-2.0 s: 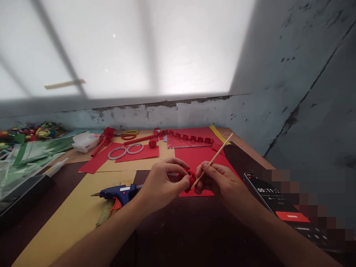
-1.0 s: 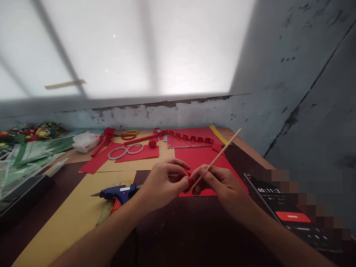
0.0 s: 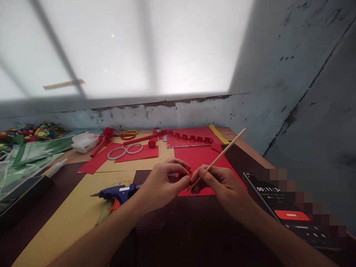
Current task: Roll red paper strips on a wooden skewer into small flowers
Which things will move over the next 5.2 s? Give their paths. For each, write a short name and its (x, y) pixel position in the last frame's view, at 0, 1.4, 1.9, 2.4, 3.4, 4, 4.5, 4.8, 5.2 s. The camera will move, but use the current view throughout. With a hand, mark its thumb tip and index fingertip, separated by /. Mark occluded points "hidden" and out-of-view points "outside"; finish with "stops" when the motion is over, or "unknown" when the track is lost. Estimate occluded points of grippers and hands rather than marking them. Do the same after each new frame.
wooden skewer: (216, 159) (214, 160) (211, 162) (210, 162) (213, 160) (214, 158) (207, 147) (211, 147) (213, 145)
curled red paper strip: (189, 179) (190, 179) (191, 177) (190, 178) (191, 185) (191, 186) (190, 176) (190, 174) (190, 172)
left hand: (193, 176)/(194, 181) (194, 177)/(194, 186) (192, 174)/(194, 181) (191, 178)/(192, 186) (193, 183)/(198, 188) (195, 183)/(197, 189) (190, 172)/(189, 180) (190, 174)/(189, 180) (191, 171)/(193, 179)
right hand: (197, 167)/(190, 182) (200, 162)/(201, 167) (197, 165)/(198, 168) (195, 169)/(195, 173) (196, 168)/(202, 169) (195, 169)/(201, 170) (192, 171)/(194, 171) (189, 179)/(189, 173) (190, 178)/(190, 167)

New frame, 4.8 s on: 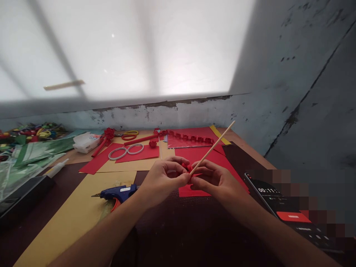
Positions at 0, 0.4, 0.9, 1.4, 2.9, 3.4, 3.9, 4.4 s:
wooden skewer: (212, 148) (214, 146) (214, 151) (219, 157) (216, 156) (219, 157) (217, 157) (214, 155)
right hand: (191, 180)/(190, 173) (191, 179)/(192, 168) (205, 159)/(203, 166) (202, 161)/(201, 166) (203, 161)/(201, 171) (198, 166)/(202, 178) (198, 165)/(201, 178) (196, 167)/(199, 180)

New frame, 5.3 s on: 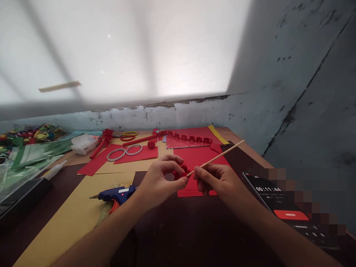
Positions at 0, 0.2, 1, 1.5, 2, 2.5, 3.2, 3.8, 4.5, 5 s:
wooden skewer: (215, 158) (216, 158) (213, 159) (214, 160) (217, 169) (216, 172) (218, 168) (217, 169) stops
left hand: (189, 177)/(187, 179) (188, 178)/(186, 179) (189, 173)/(185, 178) (188, 173)/(183, 177) (187, 177)/(183, 179) (186, 171)/(184, 176) (187, 173)/(184, 178) (185, 172)/(184, 177) stops
right hand: (193, 167)/(194, 182) (194, 165)/(196, 181) (194, 164)/(196, 181) (194, 164)/(195, 181) (198, 176)/(193, 173) (196, 176)/(191, 174) (197, 173)/(193, 169) (197, 173)/(193, 172) (203, 173)/(199, 174) (202, 177)/(198, 180)

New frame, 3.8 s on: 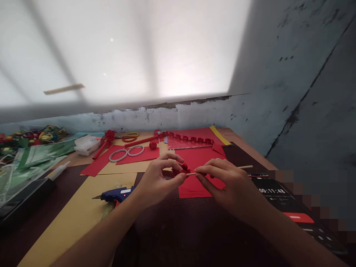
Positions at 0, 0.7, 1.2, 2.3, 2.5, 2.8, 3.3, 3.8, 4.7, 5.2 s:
wooden skewer: (219, 171) (221, 170) (220, 173) (221, 169) (222, 168) (222, 167) (215, 164) (212, 166) (201, 146) (200, 147)
curled red paper strip: (185, 170) (185, 173) (187, 174) (186, 173) (186, 173) (187, 175) (189, 186) (188, 193) (189, 180) (190, 180)
left hand: (187, 173)/(185, 178) (187, 172)/(189, 180) (189, 171)/(191, 181) (186, 176)/(191, 183) (187, 175)/(190, 183) (187, 176)/(190, 184) (191, 184)/(192, 191) (191, 191)/(192, 195) (190, 175)/(194, 179) (191, 174)/(194, 179)
right hand: (199, 174)/(194, 173) (205, 174)/(201, 175) (204, 178)/(200, 181) (201, 176)/(197, 176) (201, 175)/(195, 175) (201, 175)/(196, 175) (202, 178)/(196, 179) (202, 182)/(196, 182) (190, 182)/(191, 178) (193, 180)/(192, 179)

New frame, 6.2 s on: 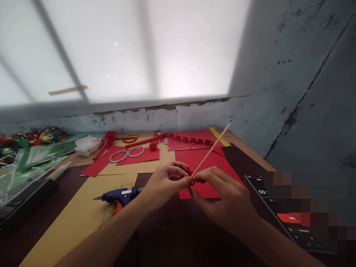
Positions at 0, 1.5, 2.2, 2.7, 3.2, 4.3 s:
wooden skewer: (210, 151) (192, 152) (198, 142) (200, 144) (197, 144) (203, 147)
curled red paper strip: (191, 179) (180, 199) (186, 167) (183, 168) stops
left hand: (194, 178)/(192, 184) (180, 189)/(184, 204) (186, 166)/(189, 173) (185, 169)/(185, 175) stops
right hand: (194, 184)/(193, 183) (278, 218)/(268, 205) (188, 160)/(185, 161) (190, 159)/(188, 161) (189, 159)/(188, 164) (189, 159)/(187, 165)

